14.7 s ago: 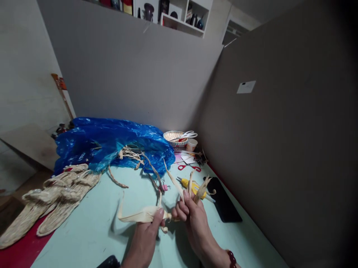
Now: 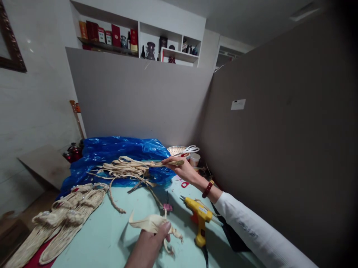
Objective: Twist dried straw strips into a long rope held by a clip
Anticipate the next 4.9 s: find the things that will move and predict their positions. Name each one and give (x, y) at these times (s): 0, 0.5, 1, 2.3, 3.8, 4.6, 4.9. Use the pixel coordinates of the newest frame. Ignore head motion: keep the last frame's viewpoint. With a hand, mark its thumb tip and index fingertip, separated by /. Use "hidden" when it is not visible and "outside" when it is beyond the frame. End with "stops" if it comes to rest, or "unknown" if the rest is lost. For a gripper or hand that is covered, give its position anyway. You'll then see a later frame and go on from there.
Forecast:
twisted straw rope: (166, 217) (162, 229) (163, 223) stops
wide pale husk piece: (148, 223) (148, 255) (129, 244) hidden hidden hidden hidden
long dried straw strip: (165, 163) (167, 172) (160, 171) (186, 142) (166, 168) (165, 164) (167, 167)
left hand: (170, 218)/(168, 237) (175, 259)/outside (158, 235)/(156, 215) (153, 165)/(153, 169) (162, 167)/(162, 170) (162, 173)/(161, 176) (164, 179)/(163, 178)
right hand: (168, 165)/(162, 164) (170, 173)/(164, 174) (168, 178)/(162, 179) (189, 139)/(185, 139) (170, 154)/(172, 164) (161, 170)/(162, 169) (165, 172)/(164, 171)

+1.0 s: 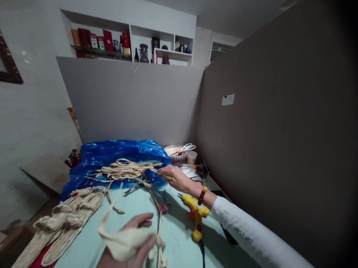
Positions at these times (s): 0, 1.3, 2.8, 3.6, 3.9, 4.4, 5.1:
long dried straw strip: (156, 171) (177, 141) (161, 168) (161, 164) (162, 167) (159, 162) (155, 159)
left hand: (151, 231)/(151, 213) (150, 165)/(151, 169) (157, 167)/(157, 170) (157, 172)/(158, 176) (160, 178)/(159, 178) (160, 173)/(157, 175) (158, 173)/(157, 171)
right hand: (164, 177)/(157, 179) (180, 138)/(177, 137) (164, 153)/(167, 163) (156, 170)/(158, 169) (161, 172)/(160, 170) (157, 171)/(158, 173) (154, 176)/(157, 175)

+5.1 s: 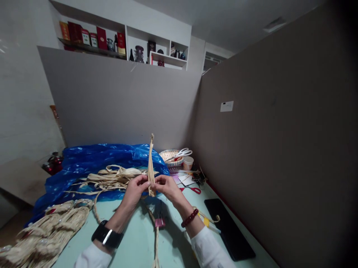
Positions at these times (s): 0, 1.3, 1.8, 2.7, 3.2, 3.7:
right hand: (150, 186)/(153, 184) (153, 184)/(154, 180) (149, 186)/(152, 183) (152, 183)/(154, 182) (152, 182)/(153, 182) (151, 179)/(152, 180)

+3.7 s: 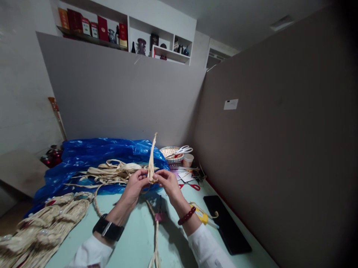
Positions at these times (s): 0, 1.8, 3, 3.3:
long dried straw strip: (152, 161) (156, 157) (139, 168) (139, 169)
left hand: (154, 178)/(151, 173) (133, 173)/(127, 164) unknown
right hand: (153, 174)/(153, 176) (159, 178)/(162, 181) (154, 176)/(151, 182) (153, 177)/(151, 182)

